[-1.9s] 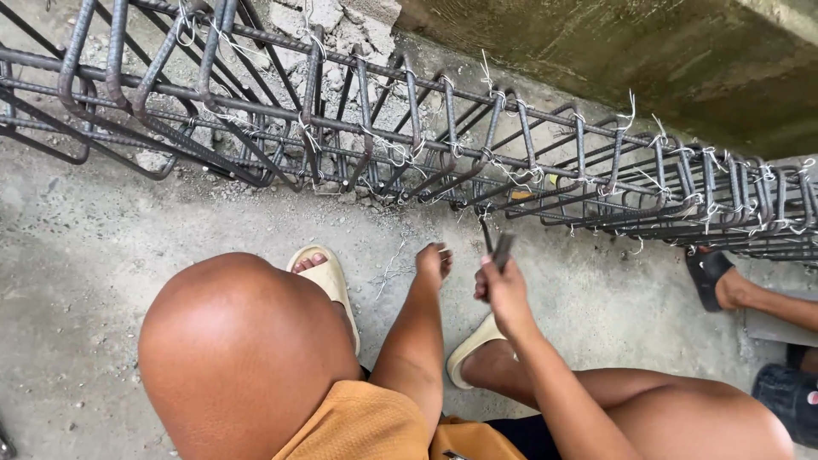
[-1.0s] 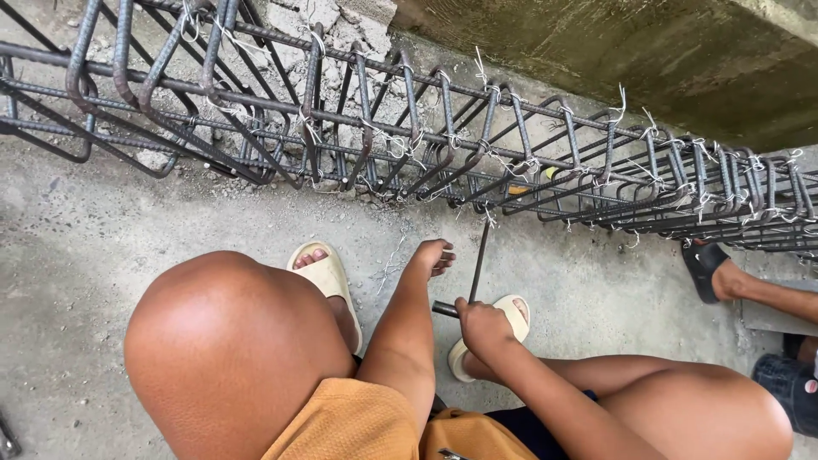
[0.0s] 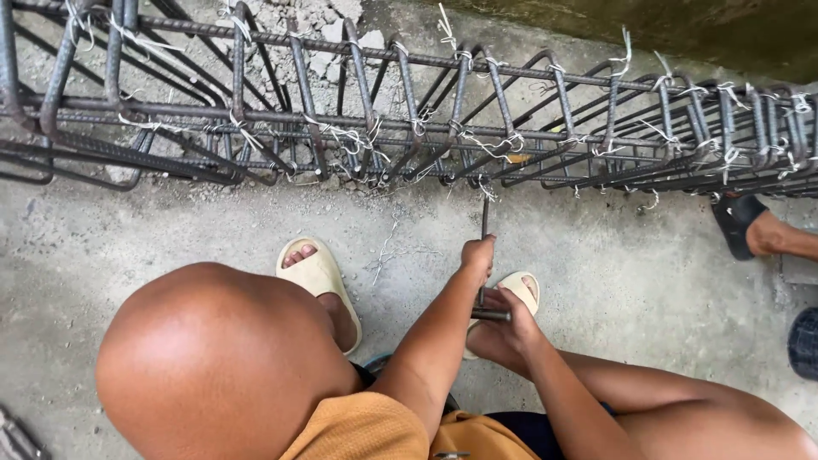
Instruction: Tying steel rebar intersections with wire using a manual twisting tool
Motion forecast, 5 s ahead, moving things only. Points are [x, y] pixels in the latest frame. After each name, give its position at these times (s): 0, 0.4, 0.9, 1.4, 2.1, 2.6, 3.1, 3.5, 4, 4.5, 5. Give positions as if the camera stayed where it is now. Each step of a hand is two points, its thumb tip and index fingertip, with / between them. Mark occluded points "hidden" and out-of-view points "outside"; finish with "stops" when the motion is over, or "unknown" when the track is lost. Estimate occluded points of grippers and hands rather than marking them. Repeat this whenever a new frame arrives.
T-handled steel wire-twisting hook: [483, 268] [490, 267] [500, 259] [508, 261] [512, 258] [536, 252] [521, 222] [459, 212] [468, 230] [454, 231] [457, 235]
left hand: [491, 235]/[493, 252] [496, 236]/[497, 249] [503, 227]/[499, 240] [505, 218]/[505, 231] [505, 211]/[508, 226] [505, 203]/[507, 221] [460, 257]/[464, 271] [454, 252]/[452, 266] [420, 239]/[425, 252] [404, 227]/[407, 236] [380, 202]/[391, 216]
right hand: [501, 281]/[486, 288] [472, 320]/[481, 311] [498, 302]/[502, 307] [514, 291]/[525, 295] [531, 278]/[524, 277] [562, 263]/[566, 269] [532, 223]/[537, 229] [451, 249]/[456, 231] [456, 277]/[459, 265] [432, 280]/[438, 269] [433, 281]/[439, 273]

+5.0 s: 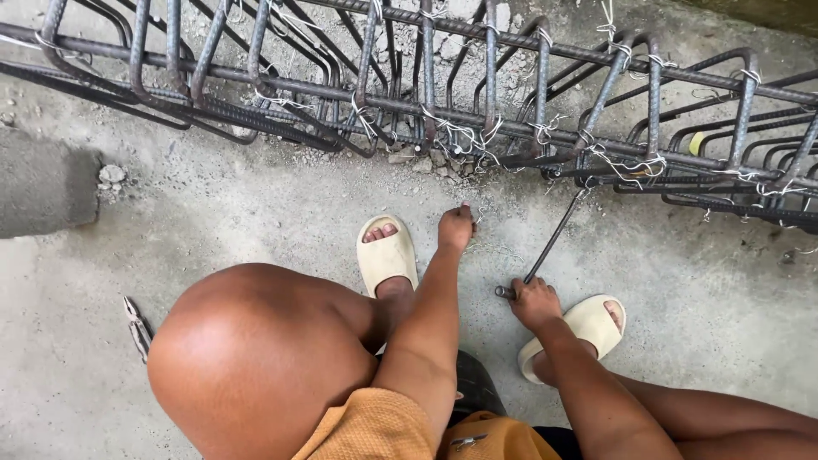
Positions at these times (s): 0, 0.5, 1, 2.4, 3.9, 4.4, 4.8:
T-handled steel wire-twisting hook: [546, 253] [540, 253] [552, 248] [656, 267] [522, 278] [488, 220] [539, 246]
left hand: [465, 207]/[475, 223] [556, 179]/[538, 199] [517, 113]/[495, 132] [593, 126]/[558, 125] [477, 168]/[466, 172] [487, 225]/[470, 210] [507, 216]/[490, 210]
right hand: [509, 298]/[517, 289] [507, 303]/[507, 293] [516, 287]/[521, 286] [718, 315]/[688, 306] [541, 291]/[541, 274] [485, 231]/[497, 219] [565, 257]/[568, 243]

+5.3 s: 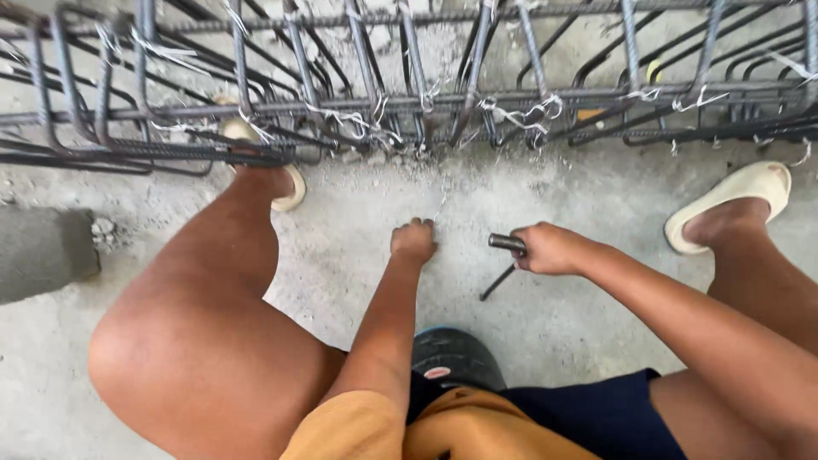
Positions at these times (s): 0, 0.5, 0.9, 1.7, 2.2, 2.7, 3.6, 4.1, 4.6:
T-handled steel wire-twisting hook: [506, 271] [517, 222] [545, 247] [572, 270] [580, 256] [647, 226] [676, 269] [747, 232] [698, 225]
bunch of thin tie wire scraps: [432, 232] [437, 226] [459, 193] [442, 206] [459, 183] [527, 197] [561, 195] [596, 188] [618, 226]
left hand: [433, 245]/[424, 229] [426, 232]/[424, 231] [448, 218]/[443, 213] [440, 215]/[447, 201] [469, 183]/[467, 181] [526, 193]/[532, 207] [551, 205]/[558, 202] [582, 195]/[593, 204] [616, 233]/[614, 238]
right hand: [520, 266]/[520, 257] [536, 217]/[539, 203] [563, 240]/[565, 233] [584, 260]/[586, 255] [578, 243]/[587, 242] [670, 245]/[666, 239] [704, 286]/[712, 291] [805, 247]/[806, 250] [728, 238]/[727, 189]

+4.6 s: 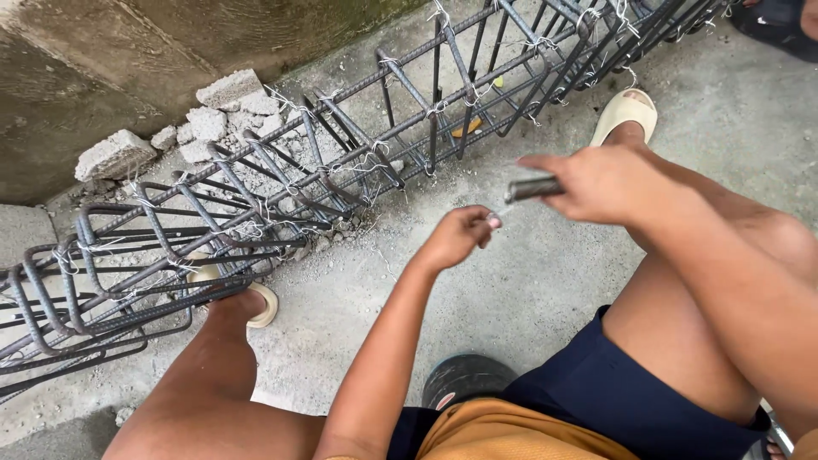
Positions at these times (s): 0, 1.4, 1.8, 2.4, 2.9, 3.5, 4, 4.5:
T-handled steel wire-twisting hook: [532, 190] [498, 203] [487, 198] [503, 214] [497, 209] [484, 193] [491, 204] [500, 206]
bunch of thin tie wire scraps: [495, 217] [462, 217] [457, 206] [469, 240] [400, 215] [355, 162] [350, 154] [356, 142]
left hand: [496, 223]/[500, 227] [472, 223]/[473, 222] [452, 205]/[462, 215] [476, 228]/[486, 236] [407, 219]/[415, 226] [366, 158]/[372, 159] [356, 149]/[357, 140] [342, 145]/[363, 155]
right hand: [553, 189]/[534, 158] [510, 208]/[511, 193] [506, 200]/[496, 180] [512, 211]/[520, 203] [511, 206]/[525, 194] [494, 202]/[503, 193] [500, 214]/[510, 206] [507, 218]/[520, 211]

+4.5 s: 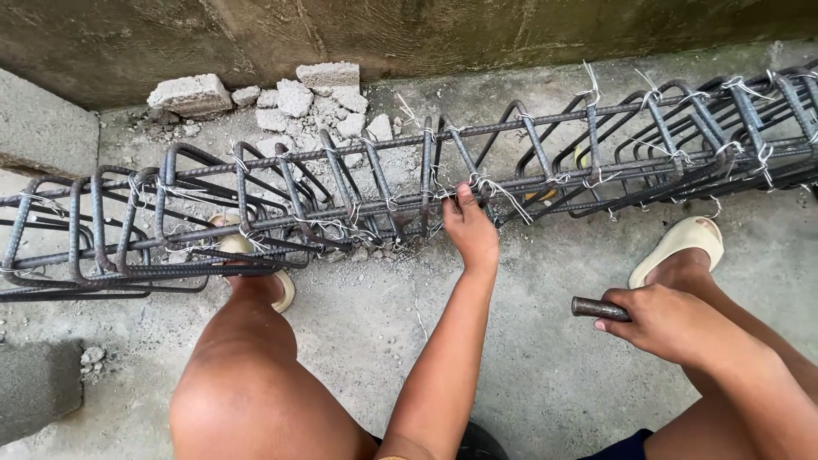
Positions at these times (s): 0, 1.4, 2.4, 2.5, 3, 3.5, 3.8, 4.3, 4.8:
T-handled steel wire-twisting hook: [601, 309] [582, 330] [598, 302] [595, 300] [611, 306] [615, 308] [608, 311] [608, 300] [555, 175]
bunch of thin tie wire scraps: [476, 189] [516, 294] hidden hidden hidden hidden hidden [466, 97] [321, 129]
left hand: [463, 188]/[474, 202] [515, 308]/[502, 306] [408, 158]/[387, 131] [422, 145]/[393, 140] [393, 161]/[376, 171] [480, 155]/[449, 167] [476, 159]/[460, 167] [465, 130]/[457, 152] [325, 136]/[309, 137]
right hand: [607, 326]/[620, 324] [627, 326]/[614, 323] [634, 317]/[628, 309] [631, 318]/[631, 306] [644, 321]/[644, 312] [648, 320]/[642, 312] [643, 320]/[630, 311] [628, 304]/[625, 303] [623, 174]/[581, 108]

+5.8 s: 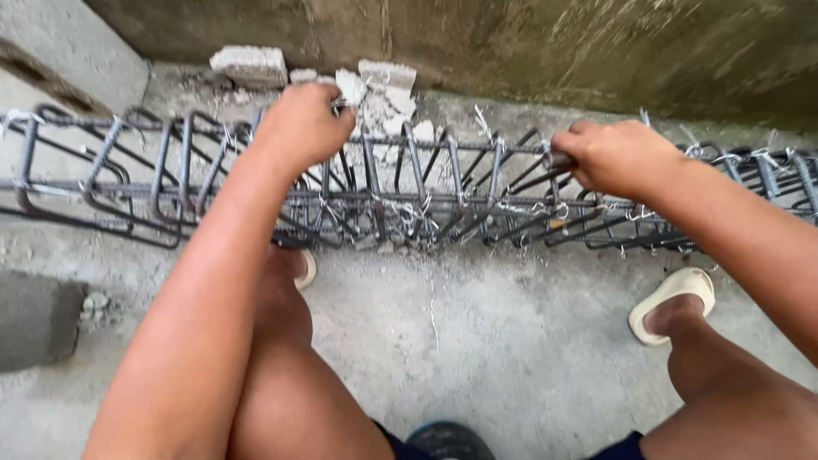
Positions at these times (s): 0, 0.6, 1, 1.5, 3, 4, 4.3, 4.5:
T-handled steel wire-twisting hook: [552, 164] [544, 166] [565, 151] [741, 142] outside [589, 444] outside outside
bunch of thin tie wire scraps: [340, 105] [339, 113] [335, 119] [334, 120] [335, 99] [568, 231] [521, 329] [508, 362]
left hand: [347, 111]/[337, 104] [341, 122]/[332, 121] [336, 132]/[325, 114] [337, 132]/[325, 117] [345, 111]/[332, 100] [555, 237]/[546, 222] [519, 338]/[511, 314] [490, 373]/[485, 346]
right hand: [577, 167]/[565, 147] [568, 158]/[562, 143] [591, 160]/[589, 146] outside outside [596, 417]/[593, 408] outside/[542, 459] outside

